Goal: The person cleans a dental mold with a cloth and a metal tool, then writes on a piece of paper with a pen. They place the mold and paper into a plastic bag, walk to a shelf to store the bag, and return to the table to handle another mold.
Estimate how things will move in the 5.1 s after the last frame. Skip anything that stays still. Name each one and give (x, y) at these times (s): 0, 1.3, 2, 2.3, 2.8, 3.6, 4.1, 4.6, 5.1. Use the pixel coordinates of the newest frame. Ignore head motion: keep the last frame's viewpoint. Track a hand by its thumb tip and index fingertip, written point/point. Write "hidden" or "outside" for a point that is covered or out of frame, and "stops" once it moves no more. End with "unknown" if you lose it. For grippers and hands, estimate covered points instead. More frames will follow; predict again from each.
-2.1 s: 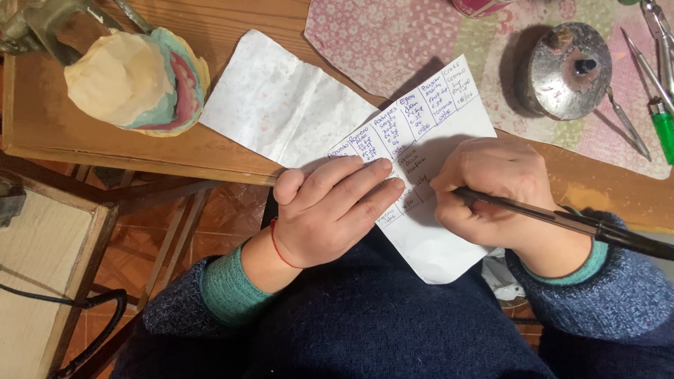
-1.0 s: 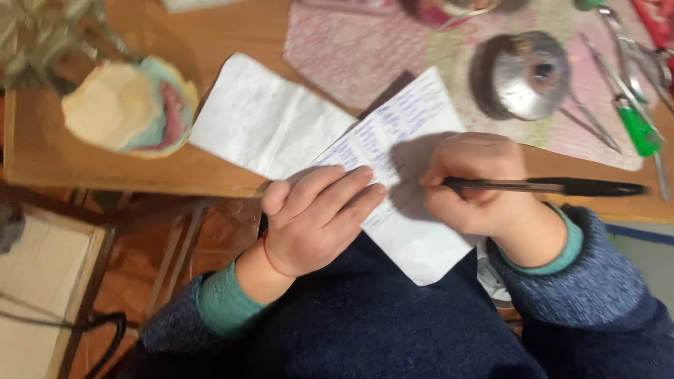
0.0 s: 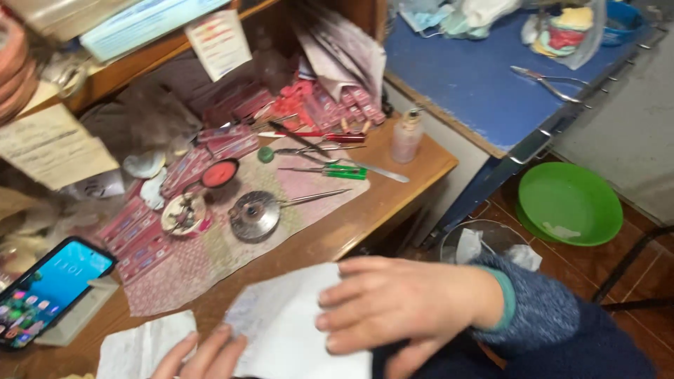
large paper sheet with handwritten table: (295, 321) hidden hidden (468, 80) stops
small folded paper note: (145, 345) (134, 358) outside outside (55, 354) (64, 368) (64, 368) (55, 360) (110, 328)
left hand: (234, 369)/(236, 345) outside outside outside (101, 369)/(92, 369) (146, 365)/(119, 359) (181, 330)/(138, 326) (194, 322)/(127, 316) (198, 325)/(151, 308)
right hand: outside/(336, 342) (387, 200)/(372, 200) outside outside (233, 340)/(213, 314) (368, 213)/(364, 210) (355, 203)/(349, 198) (355, 182)/(354, 183) (385, 203)/(379, 199)

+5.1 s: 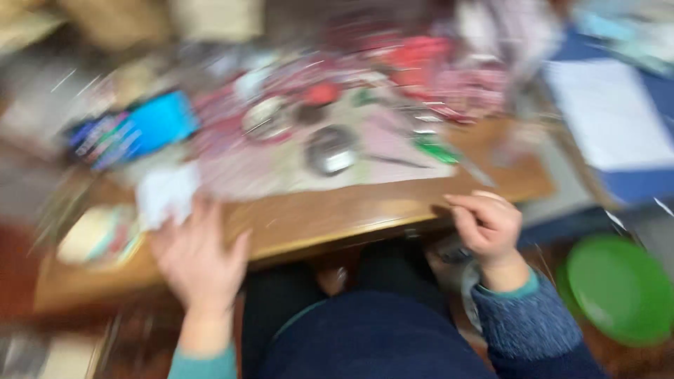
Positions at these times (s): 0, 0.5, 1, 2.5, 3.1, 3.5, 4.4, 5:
plaster dental mold on metal articulator: (100, 236) (100, 236) (100, 236) (100, 236) (100, 236) (123, 240) (107, 356) (114, 261)
clear plastic bag: hidden hidden hidden outside outside outside (5, 371) (95, 279)
right hand: (460, 202)/(456, 196) (627, 31)/(620, 25) unknown

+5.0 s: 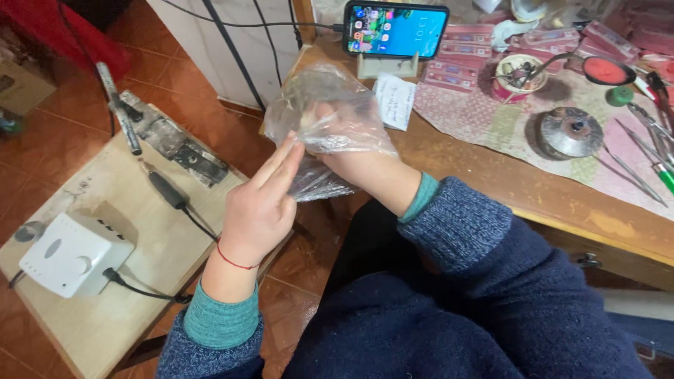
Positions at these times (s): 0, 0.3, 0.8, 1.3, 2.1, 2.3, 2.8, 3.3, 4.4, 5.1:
small folded paper note: (394, 101) (394, 101) (392, 173) (363, 145) (308, 92) (308, 92) (308, 92) (324, 98) hidden (361, 101)
plaster dental mold on metal articulator: (319, 124) (316, 125) (316, 125) (316, 125) (316, 125) (316, 125) (316, 125) (315, 128) (320, 145) hidden
clear plastic bag: (324, 126) (327, 132) (325, 134) (296, 127) (322, 124) (320, 130) (324, 129) (326, 120) (332, 147) (318, 141)
left hand: (280, 194)/(302, 143) (280, 192)/(298, 139) (288, 182)/(293, 132) (286, 168)/(287, 123) (312, 200)/(321, 181) (315, 209)/(317, 180) (297, 163)/(295, 162) (266, 136)/(287, 132) (292, 135)/(278, 140) (275, 120)/(278, 123)
right hand: (322, 153)/(308, 119) (379, 174)/(364, 157) (418, 209)/(389, 177) (323, 157)/(290, 135) (332, 168)/(312, 140) (400, 162)/(382, 154) (393, 192)/(373, 176) (331, 202)/(334, 192) (296, 126)/(291, 118) (290, 133)/(281, 115)

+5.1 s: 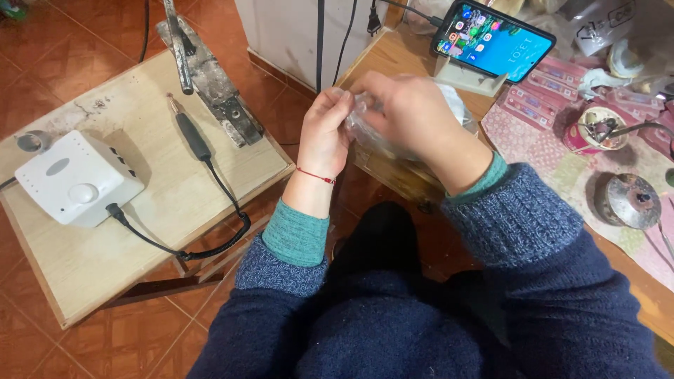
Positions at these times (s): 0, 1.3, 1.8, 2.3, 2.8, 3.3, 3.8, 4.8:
small folded paper note: (451, 103) (423, 109) (263, 307) outside outside outside outside outside
plaster dental mold on metal articulator: hidden (414, 142) (245, 292) outside outside outside outside outside
clear plastic bag: (384, 128) (424, 122) (278, 281) outside outside outside outside outside
left hand: (346, 92)/(347, 95) (412, 128)/(387, 84) (290, 330)/(245, 234) outside outside outside outside outside
right hand: (362, 111)/(359, 89) (442, 121)/(455, 96) (292, 309)/(309, 252) outside outside outside outside outside

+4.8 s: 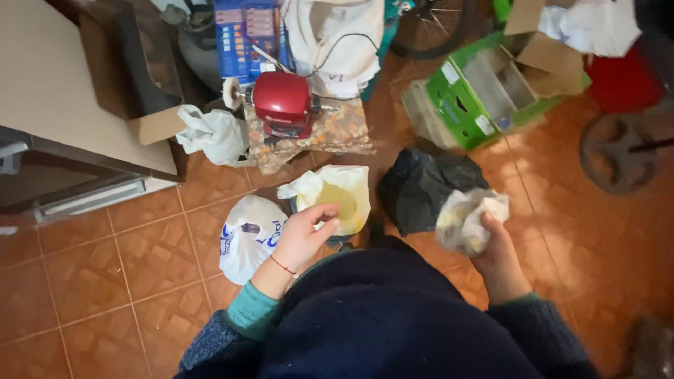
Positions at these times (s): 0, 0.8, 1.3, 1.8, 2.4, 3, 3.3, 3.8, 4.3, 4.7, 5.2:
plaster dental mold on metal articulator: (463, 221) (320, 67) hidden hidden hidden hidden hidden hidden hidden hidden hidden
clear plastic bag: (471, 220) (321, 66) hidden hidden hidden hidden hidden hidden hidden hidden hidden
white cloth tote bag: (333, 44) (306, 49) outside outside (307, 11) (311, 43) hidden hidden hidden hidden hidden
left hand: (336, 224)/(336, 209) (291, 109)/(284, 102) (283, 80)/(274, 60) (279, 77)/(270, 55) (311, 95)/(298, 64) (345, 180)/(337, 177) (370, 204)/(374, 220) (435, 229)/(433, 249) outside outside unknown
right hand: (486, 216)/(475, 197) (308, 43)/(302, 58) (266, 78)/(261, 75) (283, 85)/(275, 63) (332, 51)/(319, 37) (270, 209)/(253, 208) (282, 294)/(272, 293) (195, 293)/(203, 299) outside outside outside

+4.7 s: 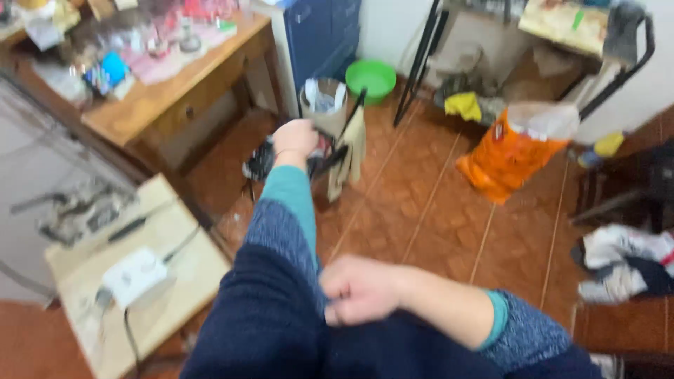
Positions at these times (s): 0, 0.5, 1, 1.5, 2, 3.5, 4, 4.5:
left hand: (312, 128)/(306, 132) (199, 69)/(206, 75) (338, 161)/(335, 165) (308, 207)/(304, 211) (215, 257)/(214, 257) (204, 122)/(191, 108) unknown
right hand: (327, 308)/(339, 298) (433, 205)/(439, 200) (471, 167)/(474, 165) (358, 114)/(353, 113) (324, 168)/(319, 168) outside outside outside

